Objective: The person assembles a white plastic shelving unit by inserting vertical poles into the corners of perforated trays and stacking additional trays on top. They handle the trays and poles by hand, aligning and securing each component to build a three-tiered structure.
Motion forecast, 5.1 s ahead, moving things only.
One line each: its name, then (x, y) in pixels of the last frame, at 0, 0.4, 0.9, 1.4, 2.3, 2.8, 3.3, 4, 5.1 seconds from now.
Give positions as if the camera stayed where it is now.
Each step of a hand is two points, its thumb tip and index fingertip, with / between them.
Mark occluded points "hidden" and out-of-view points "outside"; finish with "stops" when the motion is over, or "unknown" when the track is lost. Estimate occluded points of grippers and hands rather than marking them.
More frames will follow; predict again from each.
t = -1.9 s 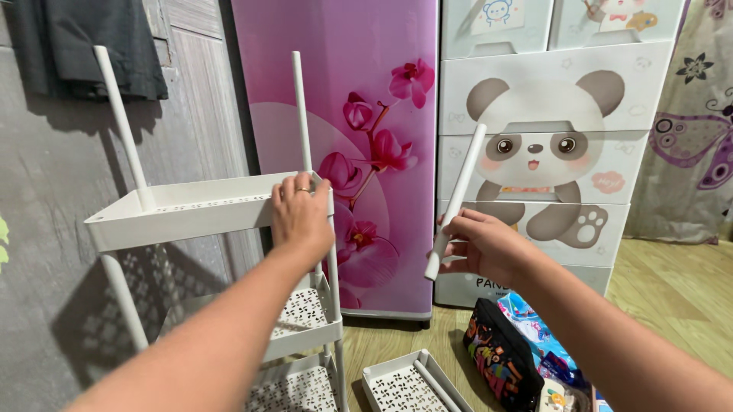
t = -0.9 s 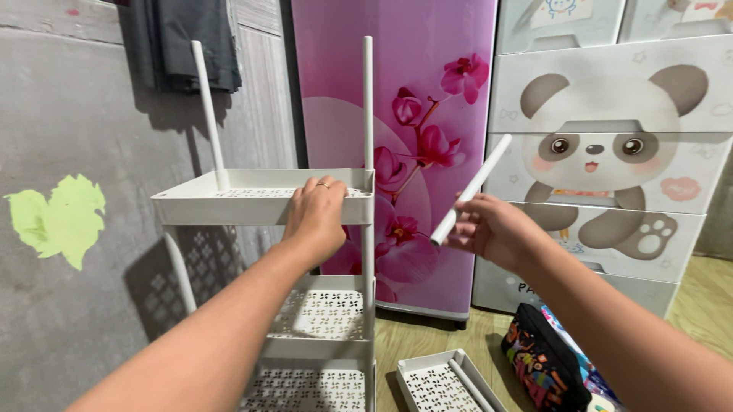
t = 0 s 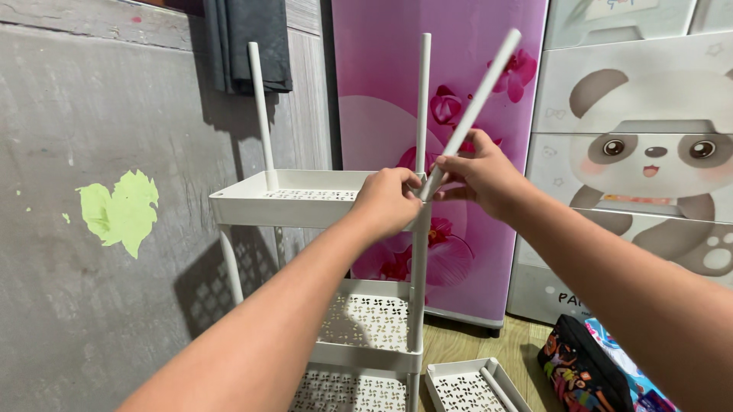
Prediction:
white plastic pole: (470, 116) (440, 90) (428, 91) (425, 89) (427, 96) (429, 94) (428, 96) (430, 99) (426, 103)
left hand: (417, 203)/(419, 190) (425, 195)/(420, 197) (425, 196)/(422, 199) (427, 200)/(422, 203) (427, 203)/(418, 207) (425, 231)/(400, 228) (423, 232)/(413, 200) (426, 234)/(412, 206) (422, 233)/(410, 210)
right hand: (444, 157)/(453, 139) (424, 155)/(418, 145) (432, 68)/(404, 90) (412, 86)/(435, 110) (409, 99)/(428, 117) (414, 89)/(429, 112) (421, 61)/(404, 94) (403, 77)/(426, 109) (411, 49)/(435, 84)

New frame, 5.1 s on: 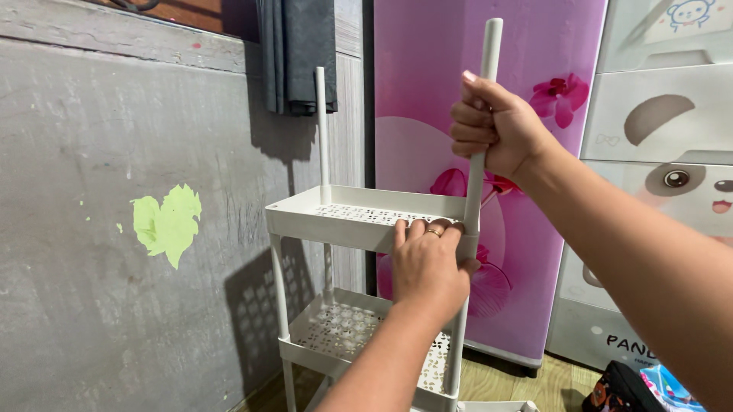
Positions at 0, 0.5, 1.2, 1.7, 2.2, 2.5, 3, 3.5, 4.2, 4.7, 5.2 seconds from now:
left hand: (469, 263)/(457, 238) (477, 266)/(457, 239) (465, 264)/(455, 234) (476, 261)/(457, 230) (467, 263)/(456, 238) (479, 258)/(460, 219) (467, 269)/(455, 251) (468, 264)/(457, 250) (472, 264)/(459, 245) (469, 267)/(459, 235) (480, 275)/(456, 216)
right hand: (470, 74)/(493, 109) (472, 80)/(474, 102) (465, 92)/(491, 128) (461, 92)/(469, 117) (453, 121)/(480, 154) (459, 123)/(468, 148) (452, 141)/(477, 165) (455, 147)/(476, 173) (452, 157)/(471, 173) (461, 100)/(485, 139) (464, 104)/(471, 132)

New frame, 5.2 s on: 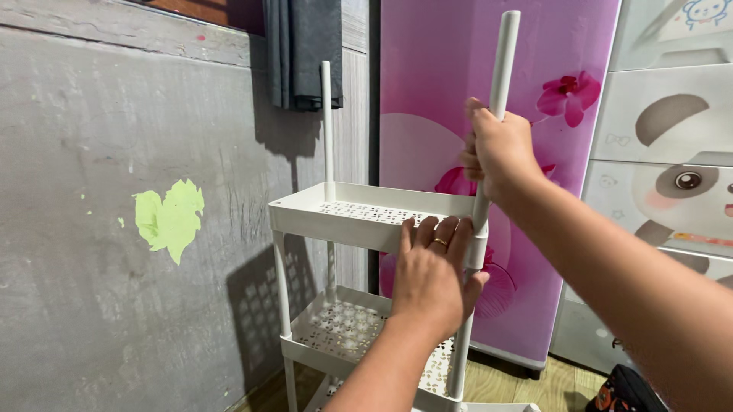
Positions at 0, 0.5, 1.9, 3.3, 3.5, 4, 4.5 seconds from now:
white tiered plastic shelving unit: (369, 233) (365, 228) (364, 235) (365, 229) (371, 226) (374, 226) (360, 218)
left hand: (486, 274)/(462, 214) (424, 252)/(413, 207) (443, 269)/(422, 215) (394, 244)/(423, 212) (399, 238)/(429, 207) (420, 226)/(434, 200) (411, 210)/(420, 191)
right hand: (471, 99)/(478, 127) (459, 136)/(482, 167) (488, 136)/(477, 144) (479, 167)/(480, 160) (487, 191)/(496, 181) (507, 253)/(524, 222) (533, 277)/(546, 242)

